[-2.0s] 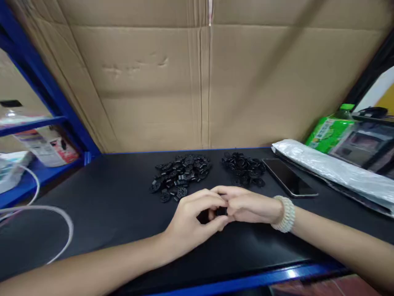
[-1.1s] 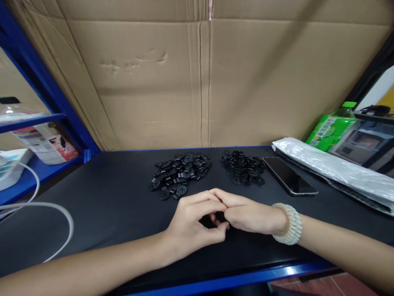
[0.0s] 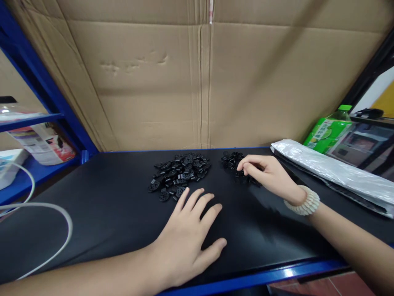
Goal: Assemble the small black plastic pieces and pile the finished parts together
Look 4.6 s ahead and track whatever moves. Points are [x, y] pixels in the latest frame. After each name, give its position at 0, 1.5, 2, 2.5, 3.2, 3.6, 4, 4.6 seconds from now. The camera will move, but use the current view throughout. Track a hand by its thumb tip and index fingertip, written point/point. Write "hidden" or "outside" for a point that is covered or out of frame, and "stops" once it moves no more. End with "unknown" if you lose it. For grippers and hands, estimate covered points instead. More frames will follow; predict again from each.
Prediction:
small black plastic piece: hidden [219, 206] [220, 214] [217, 210] [220, 205] [220, 208] [221, 210] [220, 217]
left hand: [220, 238]/[224, 208] [221, 212]/[228, 204] [224, 217]/[234, 214] [213, 204]/[222, 205] [220, 213]/[225, 203] [222, 214]/[229, 206] [224, 216]/[231, 209] [220, 222]/[228, 219]
right hand: [245, 166]/[239, 173] [225, 215]/[207, 192] [225, 220]/[202, 206] [217, 215]/[212, 204] [222, 213]/[206, 196] [226, 215]/[207, 197] [230, 218]/[210, 201] [226, 225]/[215, 212]

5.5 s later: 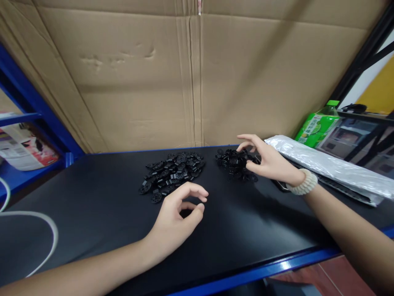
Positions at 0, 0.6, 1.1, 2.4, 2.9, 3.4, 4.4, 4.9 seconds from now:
small black plastic piece: hidden hidden hidden [206, 218] [207, 211] [214, 219] [225, 195] hidden
left hand: [201, 205]/[207, 199] [212, 239]/[212, 204] [207, 235]/[204, 200] [218, 226]/[216, 212] [218, 230]/[214, 207] [222, 226]/[225, 215] [206, 203]/[212, 199] [212, 234]/[225, 212]
right hand: [247, 163]/[236, 139] [234, 165]/[231, 176] [272, 179]/[279, 189] [222, 197]/[213, 192] [209, 215]/[198, 216] [215, 228]/[196, 216] [229, 205]/[208, 179] [244, 167]/[230, 154]

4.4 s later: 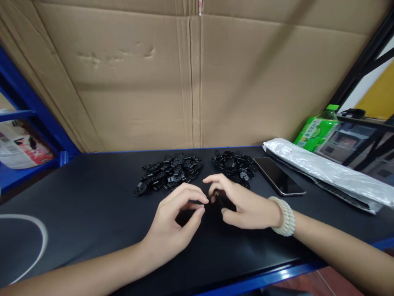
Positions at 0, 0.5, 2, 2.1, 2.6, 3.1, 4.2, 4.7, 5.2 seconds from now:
small black plastic piece: hidden hidden [203, 211] [202, 212] [207, 213] [207, 216] [206, 227] [210, 206] [239, 165]
left hand: [202, 208]/[209, 204] [207, 241]/[221, 217] [205, 218]/[212, 204] [207, 219]/[213, 205] [210, 217]/[217, 208] [215, 224]/[219, 210] [208, 232]/[209, 233] [199, 204]/[198, 211] [197, 215]/[204, 217]
right hand: [225, 210]/[204, 183] [242, 170]/[228, 157] [215, 200]/[207, 196] [212, 204]/[203, 197] [212, 221]/[199, 212] [214, 223]/[193, 201] [215, 226]/[196, 218] [221, 217]/[202, 197] [238, 170]/[227, 157]

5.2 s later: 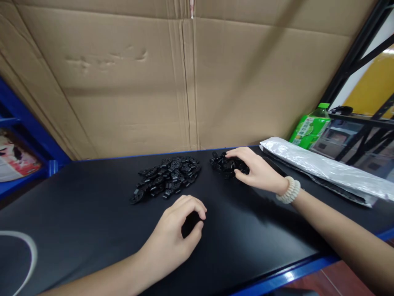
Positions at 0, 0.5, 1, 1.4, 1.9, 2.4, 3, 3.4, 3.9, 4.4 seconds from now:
small black plastic piece: hidden hidden hidden [193, 207] [195, 217] [199, 213] [206, 219] [210, 225] [212, 230] [213, 231]
left hand: [197, 221]/[204, 223] [202, 231]/[196, 213] [201, 233]/[198, 239] [199, 221]/[199, 207] [200, 217]/[193, 223] [205, 215]/[194, 224] [212, 225]/[212, 215] [216, 232]/[221, 222] [219, 234]/[227, 228] [214, 234]/[222, 234]
right hand: [237, 171]/[225, 159] [228, 179]/[216, 174] [232, 175]/[221, 175] [230, 183]/[219, 184] [217, 207]/[205, 203] [203, 221]/[206, 216] [211, 224]/[197, 206] [217, 233]/[194, 213] [222, 238]/[200, 223] [222, 237]/[207, 225]

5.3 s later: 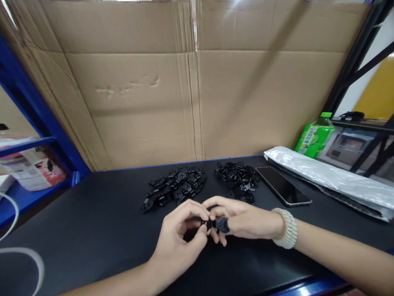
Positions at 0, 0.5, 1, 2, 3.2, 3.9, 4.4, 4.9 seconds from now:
small black plastic piece: [217, 224] [244, 173] hidden hidden hidden hidden hidden hidden
small black plastic piece: hidden hidden hidden [199, 216] [211, 228] [215, 237] [214, 241] [215, 218]
left hand: [205, 225]/[210, 225] [203, 226]/[211, 225] [210, 248]/[216, 228] [197, 221]/[203, 212] [215, 234]/[215, 229] [224, 247]/[224, 238] [214, 245]/[218, 246] [214, 239]/[216, 251]
right hand: [225, 236]/[202, 213] [242, 178]/[231, 166] [241, 173]/[231, 170] [216, 229]/[208, 237] [210, 232]/[204, 226] [224, 244]/[197, 224] [218, 242]/[194, 224] [213, 211]/[207, 209]

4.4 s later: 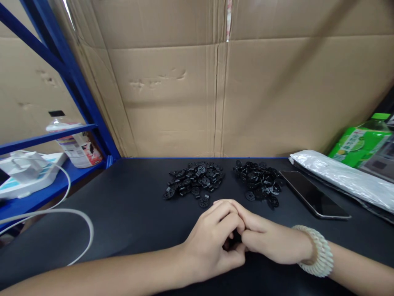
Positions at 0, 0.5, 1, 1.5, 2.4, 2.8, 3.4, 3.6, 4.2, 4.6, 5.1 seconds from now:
small black plastic piece: [236, 238] [237, 215] [239, 215] hidden hidden hidden hidden hidden hidden hidden hidden
small black plastic piece: [205, 201] [205, 201] [205, 201] [205, 201] [221, 206] [228, 208] [233, 226] [235, 228] [238, 232] [241, 227] [245, 203]
left hand: [235, 241]/[241, 242] [236, 236]/[238, 247] [245, 251]/[244, 255] [239, 256]/[244, 253] [233, 253]/[238, 248] [224, 220]/[224, 199] [241, 234]/[243, 223] [244, 239]/[245, 223] [244, 237]/[250, 233] [228, 224]/[237, 222] [228, 218]/[238, 215]
right hand: [240, 239]/[216, 217] [236, 208]/[229, 205] [234, 201]/[235, 220] [260, 160]/[255, 164] [236, 213]/[216, 211] [232, 214]/[229, 212] [236, 238]/[219, 219] [241, 238]/[221, 223] [246, 242]/[230, 226] [241, 227]/[224, 213] [248, 204]/[236, 200]

